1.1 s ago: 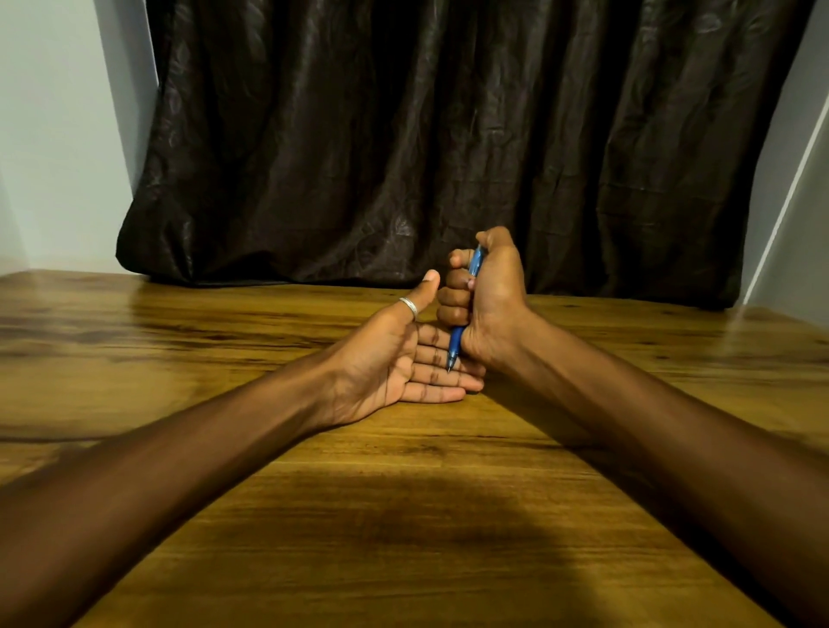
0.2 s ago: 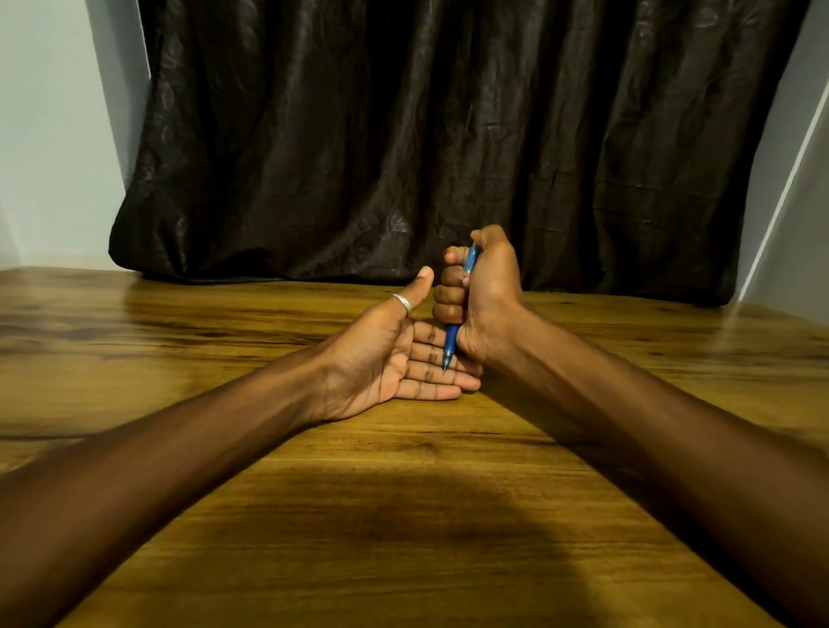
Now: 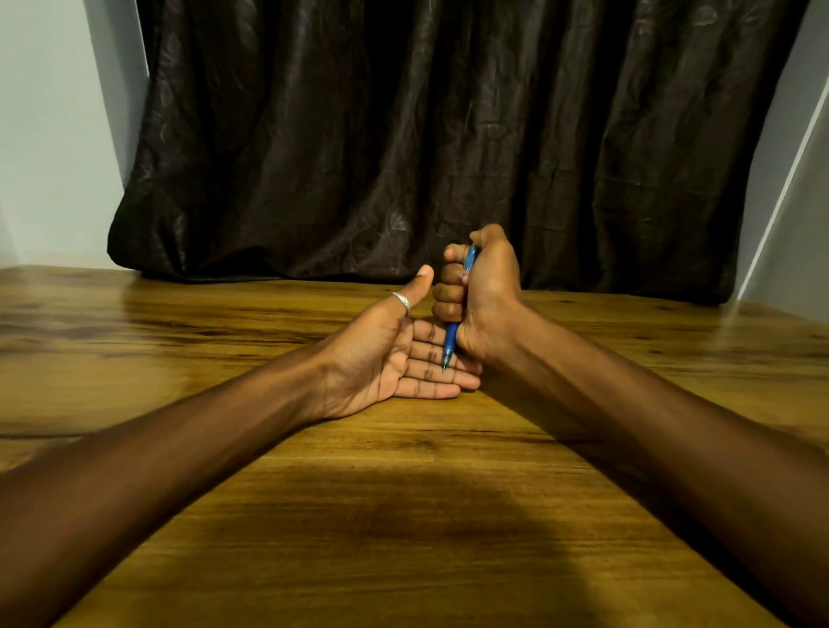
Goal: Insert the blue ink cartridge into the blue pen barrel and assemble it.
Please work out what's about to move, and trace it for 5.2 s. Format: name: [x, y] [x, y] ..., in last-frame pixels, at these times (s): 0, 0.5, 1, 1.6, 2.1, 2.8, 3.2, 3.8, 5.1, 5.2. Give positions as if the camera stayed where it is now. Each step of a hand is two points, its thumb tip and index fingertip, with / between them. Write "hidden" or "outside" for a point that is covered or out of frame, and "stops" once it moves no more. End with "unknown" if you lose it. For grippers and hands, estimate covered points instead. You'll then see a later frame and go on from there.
left hand: [431, 271]/[467, 356] [433, 274]/[471, 360] [431, 274]/[470, 358] [433, 275]/[470, 358] [433, 276]/[470, 358] [432, 278]/[469, 358] [473, 354]/[478, 363] [450, 408]/[482, 351] [472, 364]/[474, 346] [467, 337]/[465, 338]

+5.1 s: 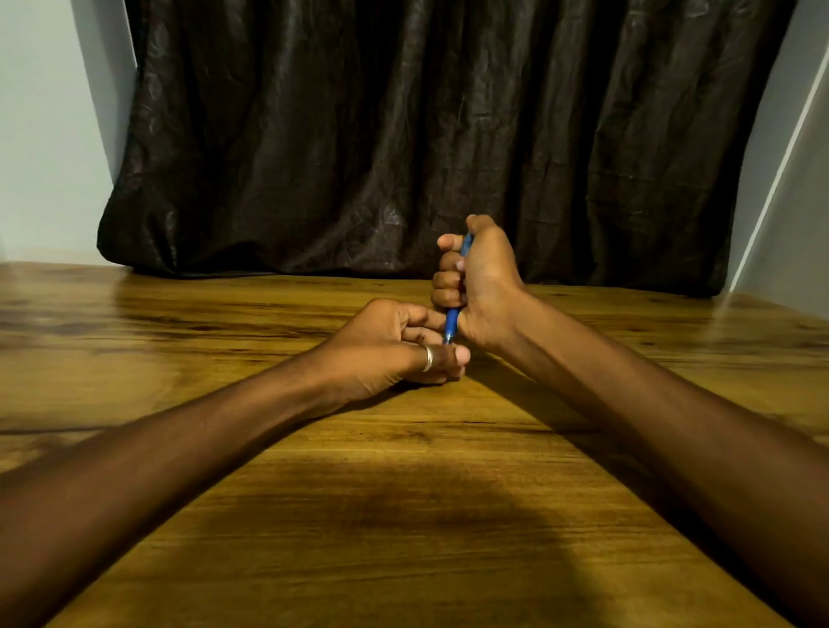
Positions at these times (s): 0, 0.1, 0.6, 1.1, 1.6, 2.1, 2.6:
blue retractable pen: [457, 286] [457, 281] [409, 262] [438, 299] [435, 352] stops
teal pen: hidden hidden [411, 340] [391, 341] [402, 343] [407, 350] [406, 350]
left hand: [464, 355]/[466, 338] [459, 329]/[458, 330] [407, 279]/[425, 289] [387, 323]/[390, 321] [401, 335]/[401, 339] [402, 335]/[405, 338] [398, 328]/[395, 342]
right hand: [468, 225]/[440, 244] [467, 223]/[438, 245] [423, 241]/[400, 244] [425, 286]/[427, 291] [419, 340]/[437, 345] [422, 343]/[439, 345] [418, 333]/[439, 348]

